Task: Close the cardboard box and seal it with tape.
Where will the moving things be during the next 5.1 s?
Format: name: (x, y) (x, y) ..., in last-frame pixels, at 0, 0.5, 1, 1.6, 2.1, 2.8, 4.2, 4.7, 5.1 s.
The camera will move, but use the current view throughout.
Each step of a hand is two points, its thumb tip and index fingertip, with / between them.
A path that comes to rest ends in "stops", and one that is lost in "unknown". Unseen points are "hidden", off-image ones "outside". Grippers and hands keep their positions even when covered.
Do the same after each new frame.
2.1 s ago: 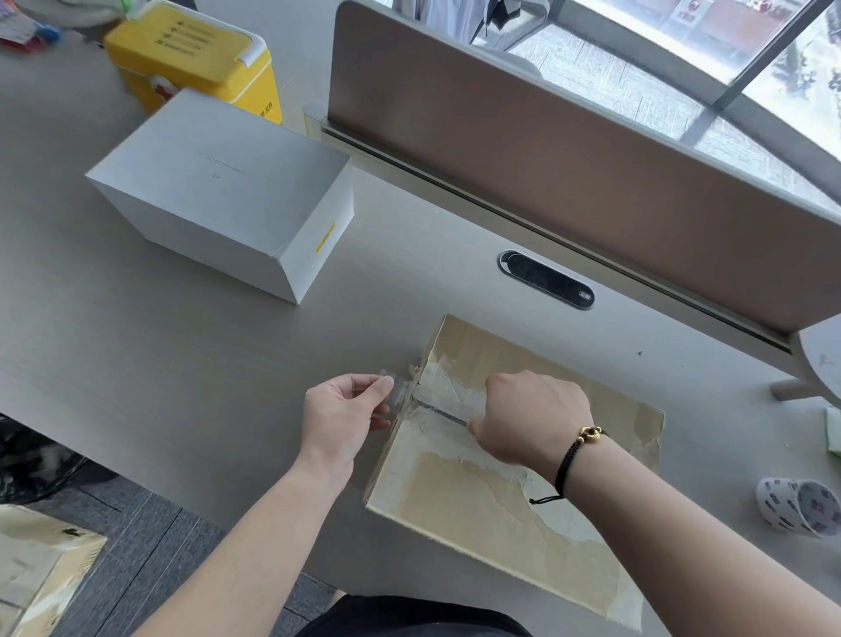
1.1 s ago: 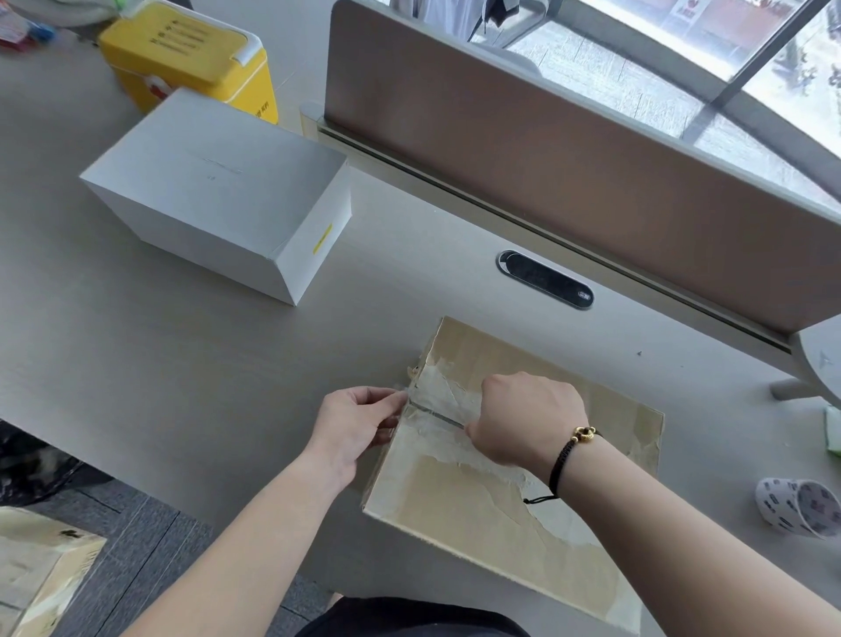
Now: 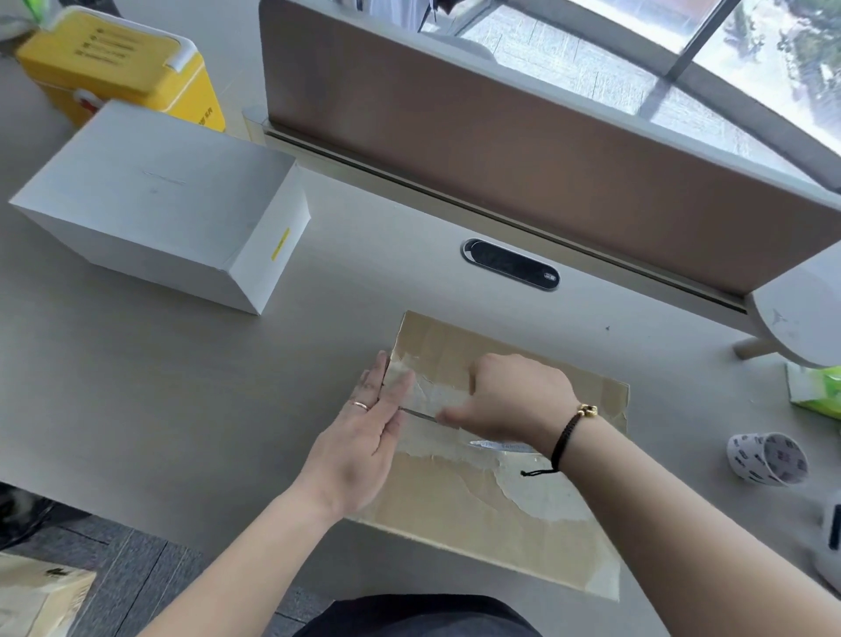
clear tape roll: (499, 444) (509, 425) (552, 438) (666, 466) (688, 492) (676, 491) stops
left hand: (406, 411)/(420, 367) (480, 476)/(449, 353) (486, 475)/(453, 351) (486, 475)/(454, 352) (493, 478)/(460, 356) (525, 495)/(495, 376) (620, 535)/(588, 428) (627, 544)/(586, 438) (587, 526)/(558, 439)
right hand: (437, 403)/(479, 398) (490, 429)/(560, 426) (522, 426)/(594, 430) (622, 458)/(702, 454) (650, 478)/(734, 489) (637, 476)/(713, 474) stops

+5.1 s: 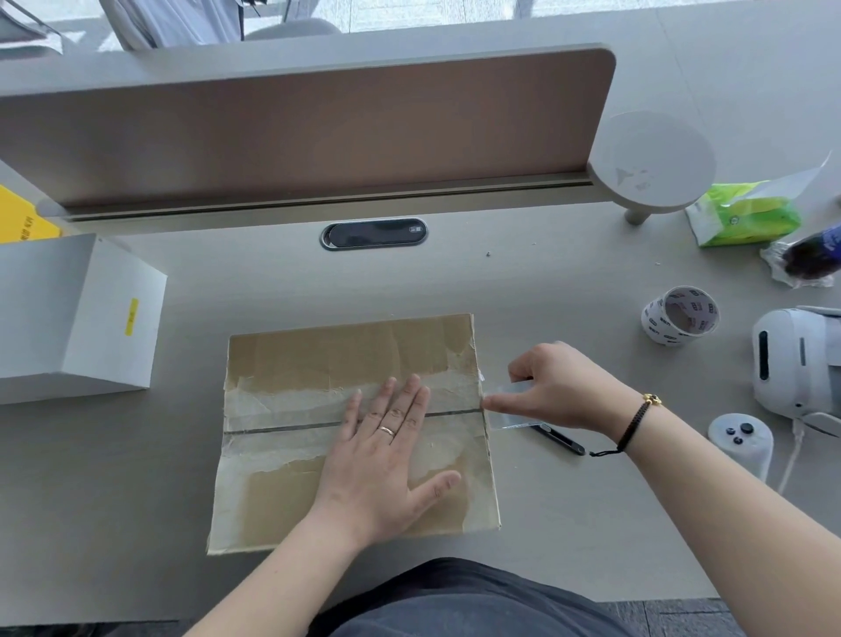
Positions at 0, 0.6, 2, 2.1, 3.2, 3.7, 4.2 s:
clear tape roll: (516, 405) (519, 408) (547, 407) (546, 408) (540, 408) (532, 412) (507, 436)
left hand: (453, 469)/(419, 394) (476, 493)/(470, 406) (410, 397)/(333, 359) (430, 392)/(357, 351) (485, 392)/(451, 339) (484, 390)/(451, 337) (459, 403)/(439, 349)
right hand: (483, 402)/(547, 376) (487, 403)/(548, 383) (530, 403)/(579, 397) (534, 403)/(582, 402) (524, 403)/(558, 410) (516, 407)/(553, 412) (493, 431)/(525, 438)

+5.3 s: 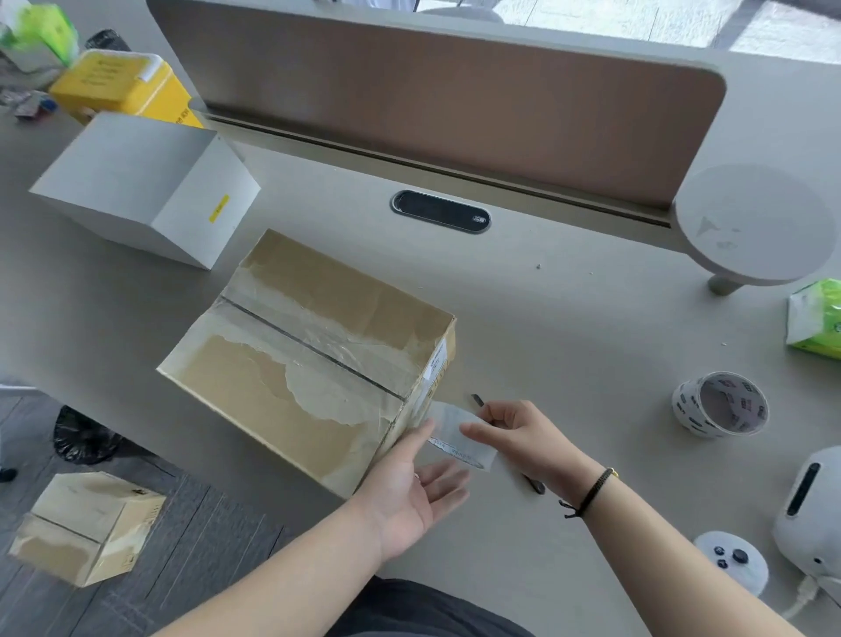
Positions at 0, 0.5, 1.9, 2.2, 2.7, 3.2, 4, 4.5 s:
clear tape roll: (461, 436) (467, 438) (470, 436) (469, 434) (467, 437) (487, 451) (602, 390) (637, 397)
black utility knife: (523, 473) (509, 444) (430, 383) (427, 381) (487, 408) (531, 429) (534, 458) (534, 458)
left hand: (443, 423)/(442, 431) (438, 425)/(438, 407) (432, 409)/(441, 416) (429, 406)/(440, 413) (423, 404)/(435, 410) (454, 415)/(461, 422) (621, 337)/(625, 343) (675, 321)/(682, 322)
right hand: (459, 425)/(479, 442) (511, 443)/(525, 446) (420, 382)/(449, 367) (413, 379)/(452, 367) (457, 340)/(478, 347) (543, 439)/(546, 445) (607, 372)/(622, 338) (654, 346)/(656, 348)

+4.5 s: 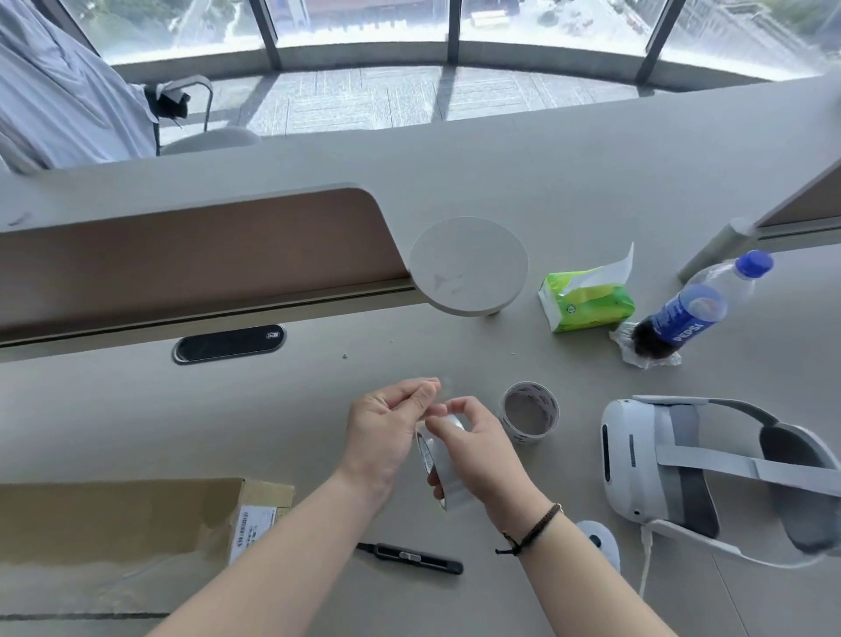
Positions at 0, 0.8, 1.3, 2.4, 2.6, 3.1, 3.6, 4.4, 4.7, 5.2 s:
brown cardboard box: (118, 558) (118, 558) (118, 558) (118, 558) (118, 558) (118, 558) (131, 588) (129, 589) (131, 590) (126, 594)
clear tape roll: (443, 462) (459, 368) (459, 367) (461, 336) stops
left hand: (431, 387)/(438, 384) (468, 302)/(469, 297) (467, 298)/(434, 264) (429, 341)/(409, 315) (410, 365)/(391, 335) (266, 489)/(262, 442) (10, 634)/(58, 587) outside outside outside
right hand: (426, 417)/(433, 414) (463, 315)/(458, 324) (462, 312)/(453, 324) (472, 321)/(501, 330) (443, 365)/(466, 365) (264, 511)/(282, 489) (91, 633)/(120, 574) outside/(156, 595) outside/(169, 601) outside

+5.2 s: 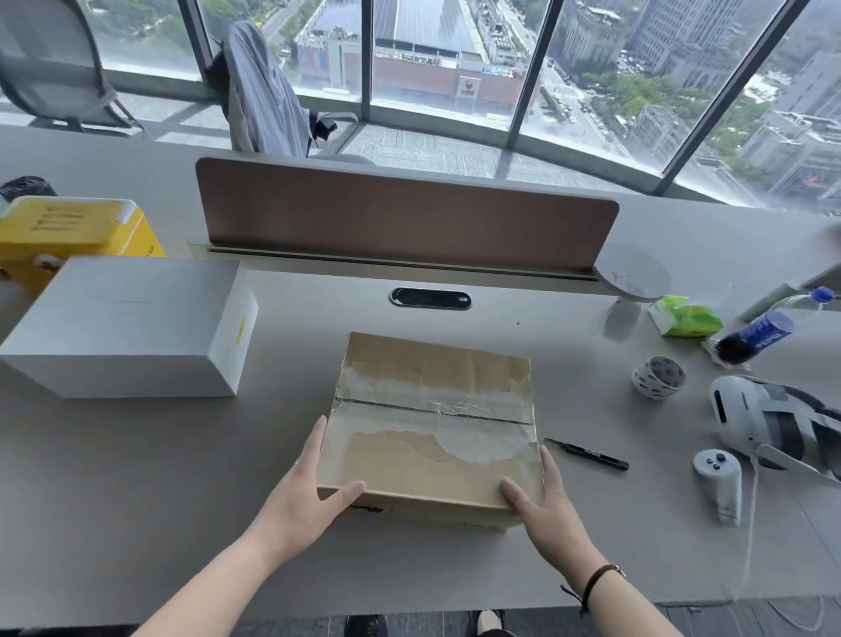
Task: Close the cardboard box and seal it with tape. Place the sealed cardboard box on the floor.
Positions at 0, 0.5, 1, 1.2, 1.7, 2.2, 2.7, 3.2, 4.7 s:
brown cardboard box: (432, 427) (427, 428) (427, 423) (428, 419) (364, 395) (221, 567) outside hidden hidden
left hand: (363, 484)/(322, 413) (371, 504)/(335, 405) (383, 494)/(356, 412) (387, 485)/(360, 403) (360, 431)/(305, 406) outside unknown
right hand: (497, 482)/(535, 446) (491, 517)/(538, 436) (501, 506)/(522, 421) (513, 488)/(517, 407) (498, 384)/(478, 325) (408, 497)/(354, 422) outside unknown

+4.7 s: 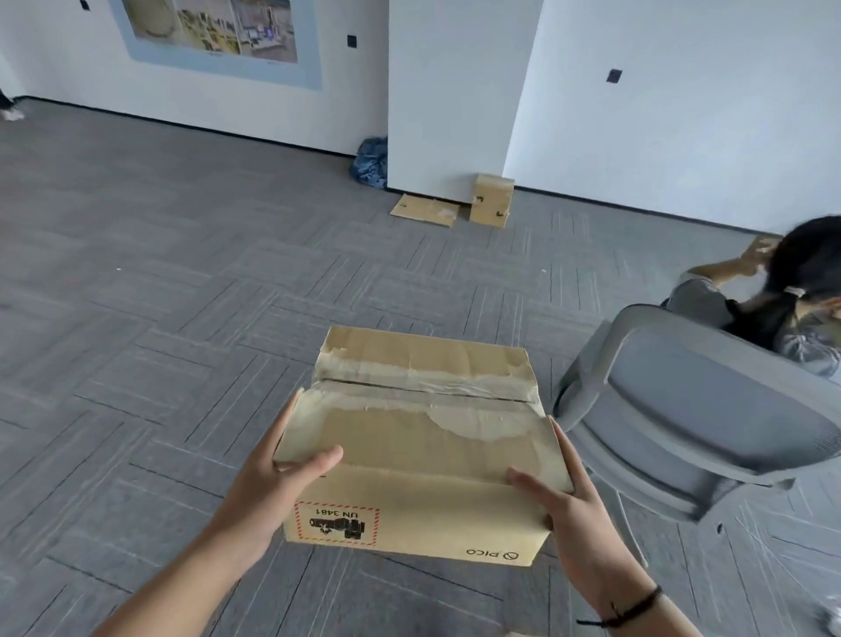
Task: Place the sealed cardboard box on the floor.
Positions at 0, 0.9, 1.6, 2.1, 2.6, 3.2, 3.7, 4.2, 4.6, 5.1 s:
brown cardboard box: (422, 444) (471, 194) (479, 132) (502, 109) (501, 99) (510, 100) (510, 132) (502, 160) stops
left hand: (354, 452)/(304, 384) (439, 184)/(419, 171) (459, 122)/(448, 114) (487, 99)/(481, 106) (487, 88)/(482, 100) (501, 89)/(493, 91) (501, 127)/(493, 127) (491, 162)/(484, 156) stops
right hand: (500, 484)/(535, 413) (502, 205)/(523, 193) (501, 141)/(518, 137) (520, 114)/(531, 113) (517, 102)/(527, 101) (523, 105)/(530, 109) (521, 136)/(528, 138) (512, 166)/(521, 164) stops

